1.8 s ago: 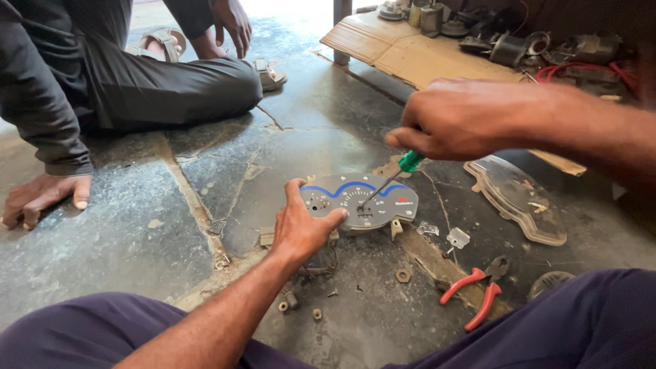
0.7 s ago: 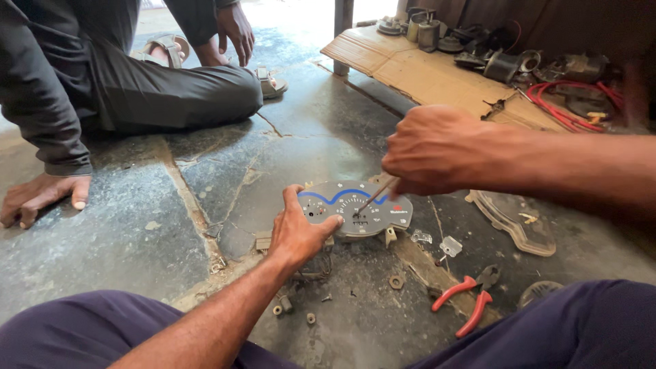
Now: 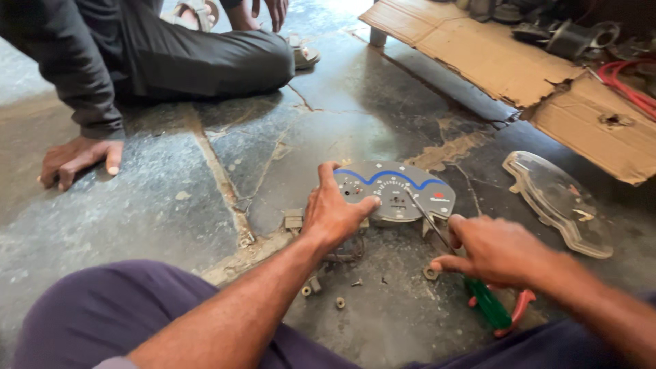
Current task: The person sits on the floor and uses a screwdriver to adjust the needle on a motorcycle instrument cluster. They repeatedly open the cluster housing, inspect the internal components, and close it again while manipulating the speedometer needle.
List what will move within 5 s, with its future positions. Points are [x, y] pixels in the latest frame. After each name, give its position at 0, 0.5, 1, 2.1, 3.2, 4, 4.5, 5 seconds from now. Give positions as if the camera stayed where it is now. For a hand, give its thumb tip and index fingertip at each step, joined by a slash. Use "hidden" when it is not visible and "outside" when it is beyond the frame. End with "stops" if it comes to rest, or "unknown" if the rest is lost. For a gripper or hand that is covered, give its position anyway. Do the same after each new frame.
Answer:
green-handled screwdriver: [461, 264] [465, 244] [518, 328] stops
grey speedometer dial face with blue stripe: [394, 191] [397, 191] [402, 205] [414, 209] stops
white instrument cluster housing with wires: [395, 210] [397, 210] [399, 222] [411, 228] stops
left hand: [375, 203]/[333, 164] [381, 210]/[337, 158] [382, 230]/[350, 171] [385, 237]/[353, 174] [380, 240]/[345, 175] [379, 238]/[342, 172] [382, 235]/[350, 173] [387, 235]/[356, 174]
right hand: [437, 267]/[463, 246] [454, 273]/[453, 266] [424, 219]/[425, 210] [415, 226]/[420, 215] [409, 228]/[407, 216] [408, 227]/[411, 220] [414, 223]/[422, 217] [418, 228]/[426, 219]

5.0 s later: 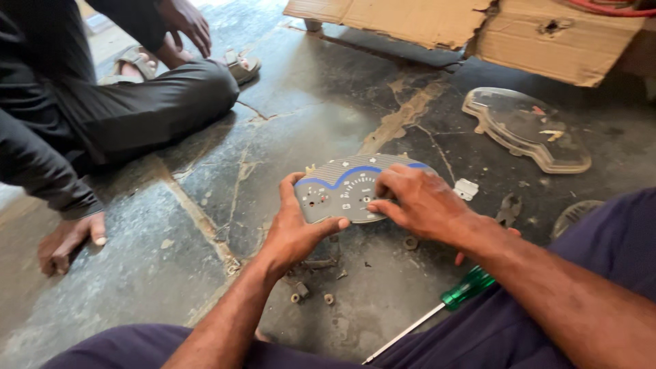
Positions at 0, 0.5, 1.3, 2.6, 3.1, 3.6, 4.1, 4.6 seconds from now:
green-handled screwdriver: [447, 303] [447, 303] [447, 303] [447, 303] [445, 307] [403, 274] [424, 228] [395, 238]
grey speedometer dial face with blue stripe: [361, 190] [367, 188] [365, 185] [368, 184] [345, 175] stops
white instrument cluster housing with wires: [364, 208] [370, 206] [368, 203] [372, 202] [351, 193] stops
left hand: [345, 223]/[300, 173] [344, 222]/[303, 171] [348, 219]/[303, 168] [347, 217]/[301, 169] [334, 209]/[272, 164] [333, 217]/[280, 180] [333, 221]/[285, 168] [333, 220]/[293, 180]
right hand: [375, 205]/[381, 192] [384, 198]/[376, 189] [378, 198]/[383, 187] [393, 254]/[398, 246] [453, 318]/[464, 273] [427, 274]/[431, 259] [450, 237]/[437, 208] [433, 246]/[419, 221]

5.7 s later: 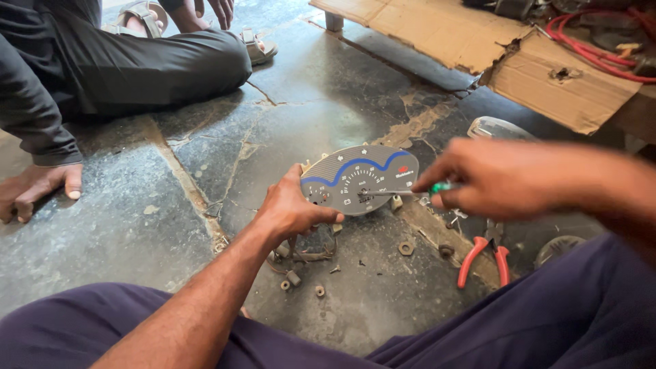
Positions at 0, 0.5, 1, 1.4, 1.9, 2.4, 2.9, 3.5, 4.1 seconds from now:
green-handled screwdriver: [430, 191] [415, 161] [392, 164] [408, 153] [418, 147] [425, 159] [425, 156] [422, 158] [425, 162]
left hand: [339, 218]/[306, 176] [339, 215]/[315, 183] [341, 214]/[318, 177] [340, 215]/[317, 175] [348, 194]/[316, 175] stops
right hand: [428, 204]/[406, 189] [414, 174]/[398, 170] [436, 158]/[412, 141] [424, 155]/[408, 124] [445, 119]/[464, 118] [460, 137]/[482, 133] [435, 144]/[445, 129] [444, 167]/[424, 153] [430, 160]/[430, 158]

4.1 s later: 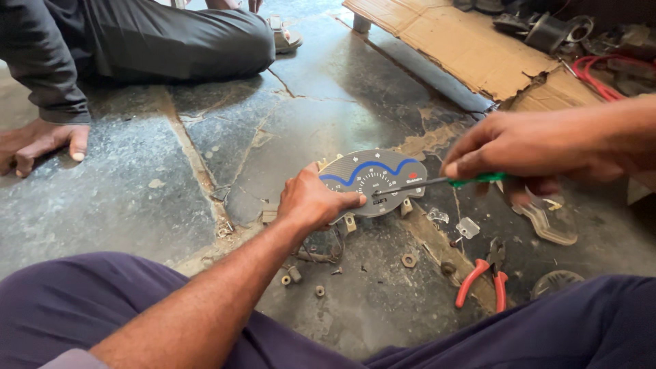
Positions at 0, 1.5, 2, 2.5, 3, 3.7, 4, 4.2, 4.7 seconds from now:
green-handled screwdriver: [451, 180] [442, 181] [453, 169] [447, 165] [445, 171] [431, 162] [443, 167] [439, 165] [445, 161]
right hand: [456, 179]/[453, 177] [471, 195]/[433, 179] [468, 174]/[449, 139] [487, 144]/[498, 154] [480, 148]/[499, 156] [446, 153]/[460, 107] [477, 146]/[492, 145] [449, 160]/[456, 144] [466, 159]/[456, 139]

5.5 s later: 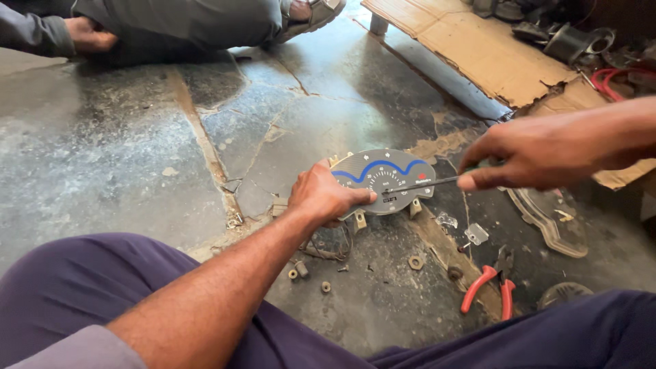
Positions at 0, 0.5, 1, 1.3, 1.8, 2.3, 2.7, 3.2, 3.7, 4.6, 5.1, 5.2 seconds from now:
green-handled screwdriver: [461, 177] [447, 173] [471, 154] [478, 155] [491, 172] [426, 302] [403, 297] stops
grey speedometer dial face with blue stripe: [381, 181] [381, 183] [382, 179] [379, 180] [380, 182] [391, 194] [403, 205] [408, 209] [406, 210] [408, 207] stops
white instrument cluster housing with wires: [384, 201] [384, 202] [386, 198] [383, 198] [383, 200] [392, 213] [401, 224] [404, 227] [402, 228] [404, 224] stops
left hand: [375, 199]/[346, 174] [375, 199]/[344, 179] [376, 194]/[342, 178] [373, 196]/[343, 179] [374, 164]/[343, 180] [373, 151]/[347, 186] [387, 161]/[362, 198] [391, 166]/[364, 197] [387, 166]/[359, 199] [370, 237]/[352, 173] [370, 235]/[358, 172] [374, 234]/[362, 171]
right hand: [465, 188]/[460, 171] [470, 182]/[483, 167] [452, 177]/[463, 166] [441, 179]/[446, 174] [448, 187]/[441, 181] [386, 315]/[397, 301] [399, 217]/[402, 210] [406, 225]/[402, 221] [410, 227]/[402, 223] [410, 220]/[411, 214] [413, 222]/[410, 214] [420, 221]/[408, 212]

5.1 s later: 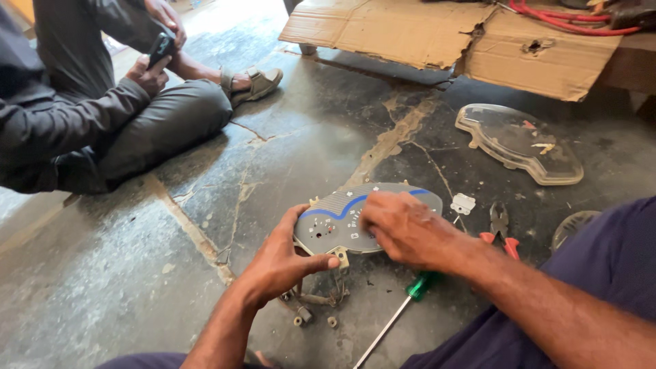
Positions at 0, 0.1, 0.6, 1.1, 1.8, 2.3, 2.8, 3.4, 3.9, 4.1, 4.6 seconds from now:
grey speedometer dial face with blue stripe: [366, 218] [365, 217] [364, 218] [366, 217] [366, 220] [366, 219] [365, 218] [367, 217] [365, 213] [362, 217] [239, 159]
white instrument cluster housing with wires: [369, 236] [368, 235] [367, 236] [369, 235] [368, 238] [368, 237] [367, 236] [368, 235] [366, 234] [364, 237] [349, 216]
left hand: [337, 266]/[307, 206] [338, 265]/[309, 204] [337, 267]/[303, 206] [333, 261]/[296, 214] [332, 266]/[296, 214] [332, 261]/[299, 215] [327, 259]/[298, 211] [328, 257]/[298, 208] [325, 249]/[294, 207] [324, 252]/[296, 206] [237, 207]/[225, 214]
right hand: [374, 233]/[367, 227] [379, 230]/[364, 227] [369, 235]/[373, 224] [367, 231]/[372, 222] [374, 230]/[367, 224] [368, 232]/[369, 227] [371, 231]/[368, 224] [372, 230]/[367, 224] [365, 221]/[368, 214] [391, 185]/[394, 183] [400, 189]/[402, 192]

